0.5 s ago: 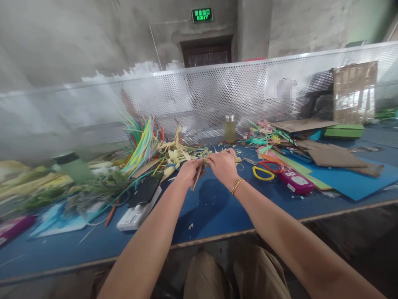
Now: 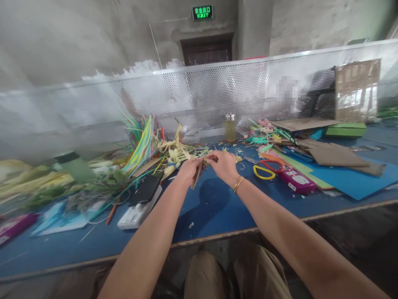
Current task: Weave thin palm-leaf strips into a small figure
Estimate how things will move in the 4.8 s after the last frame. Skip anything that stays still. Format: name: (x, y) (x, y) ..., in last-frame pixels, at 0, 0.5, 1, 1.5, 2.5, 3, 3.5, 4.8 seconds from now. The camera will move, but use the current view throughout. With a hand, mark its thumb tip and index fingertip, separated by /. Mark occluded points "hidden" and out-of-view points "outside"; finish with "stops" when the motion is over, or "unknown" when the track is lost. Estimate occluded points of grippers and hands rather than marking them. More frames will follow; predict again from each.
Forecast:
left hand: (205, 158)/(203, 163) (205, 158)/(203, 163) (206, 158)/(203, 163) (206, 158)/(203, 162) (207, 160)/(206, 162) (209, 161)/(207, 161) (207, 160)/(205, 160) (192, 154)/(192, 156)

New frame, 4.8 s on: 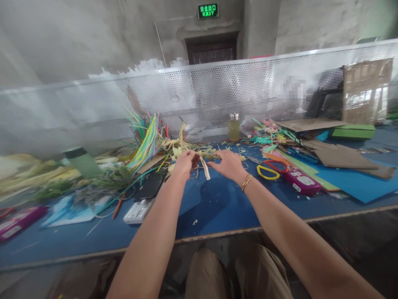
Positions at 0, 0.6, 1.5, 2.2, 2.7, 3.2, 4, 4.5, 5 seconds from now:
woven pale palm-leaf strips: (200, 158) (208, 158) (203, 171) (210, 157) (216, 154) (216, 152) (209, 157) (206, 156) (210, 159)
left hand: (196, 152)/(196, 154) (209, 154)/(206, 156) (188, 149)/(188, 154) (211, 159)/(210, 166) (214, 163)/(209, 166) (211, 163)/(208, 167) (211, 159)/(207, 155) (207, 156)/(205, 155) (213, 161)/(209, 162)
right hand: (208, 163)/(212, 158) (208, 158)/(209, 161) (201, 170)/(202, 172) (208, 156)/(210, 157) (212, 153)/(215, 154) (214, 153)/(215, 152) (211, 160)/(213, 160) (210, 159)/(212, 161) (213, 152)/(217, 158)

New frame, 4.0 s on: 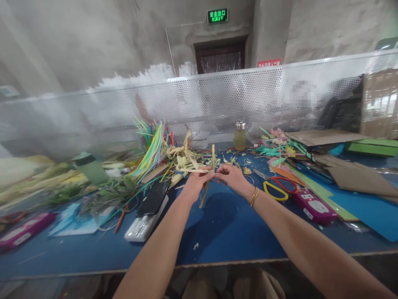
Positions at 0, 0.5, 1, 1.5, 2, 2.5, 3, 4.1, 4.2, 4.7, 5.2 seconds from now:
woven pale palm-leaf strips: (213, 172) (210, 171) (215, 175) (213, 176) (218, 176) (224, 183) (217, 176) (215, 181) (214, 182) (213, 175) (212, 169)
left hand: (215, 175)/(211, 169) (212, 172)/(209, 168) (217, 177)/(214, 177) (219, 181)/(217, 178) (223, 180)/(221, 184) unknown
right hand: (215, 176)/(218, 176) (214, 175)/(216, 177) (217, 168)/(222, 174) (215, 168)/(216, 160) (215, 168)/(221, 175) (220, 162)/(224, 172) (224, 159)/(221, 160) (222, 171)/(221, 178) (222, 171)/(220, 178) (223, 171)/(218, 171) (222, 167)/(220, 169)

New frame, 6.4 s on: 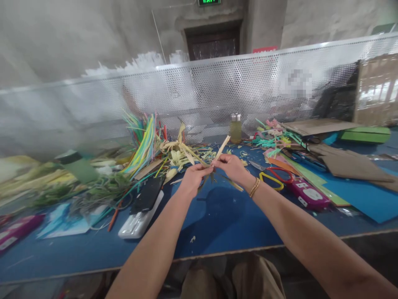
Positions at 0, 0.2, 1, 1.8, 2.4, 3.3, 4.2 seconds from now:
woven pale palm-leaf strips: (212, 167) (213, 168) (214, 166) (211, 166) (205, 163) (216, 173) (217, 173)
left hand: (216, 168)/(213, 169) (217, 171)/(215, 172) (213, 177)/(215, 169) (211, 165)/(213, 170) (208, 164)/(207, 169) (220, 173)/(219, 176) (219, 176)/(218, 177)
right hand: (212, 162)/(215, 167) (214, 161)/(218, 168) (216, 157)/(220, 157) (211, 164)/(213, 165) (223, 157)/(222, 155) (216, 158)/(218, 165) (210, 168)/(218, 173)

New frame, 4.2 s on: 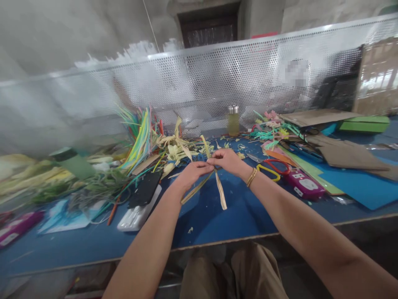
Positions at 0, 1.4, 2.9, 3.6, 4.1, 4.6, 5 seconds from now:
woven pale palm-leaf strips: (213, 166) (212, 159) (193, 156) (200, 158) (203, 159) (207, 160) (207, 161)
left hand: (215, 169)/(215, 170) (208, 160)/(209, 153) (196, 155)/(197, 160) (199, 155)/(202, 157) (203, 156)/(208, 158) (208, 160)/(210, 166) (207, 160)/(207, 170)
right hand: (207, 161)/(214, 166) (211, 148)/(218, 156) (223, 147)/(225, 147) (216, 155)/(215, 158) (204, 163)/(205, 169) (208, 159)/(210, 166) (211, 161)/(211, 168)

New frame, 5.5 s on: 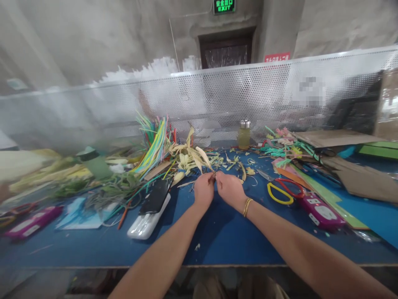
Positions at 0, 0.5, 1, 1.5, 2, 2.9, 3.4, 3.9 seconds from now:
left hand: (214, 177)/(216, 184) (219, 175)/(218, 170) (217, 173)/(216, 173) (219, 176)/(216, 178) (220, 176)/(219, 177) (222, 179)/(220, 181) (220, 177)/(218, 179) (220, 178)/(217, 183)
right hand: (218, 179)/(217, 181) (220, 175)/(221, 180) (221, 174)/(218, 175) (223, 177)/(218, 178) (230, 170)/(227, 168) (221, 178)/(222, 177) (220, 174)/(220, 176) (220, 177)/(219, 175)

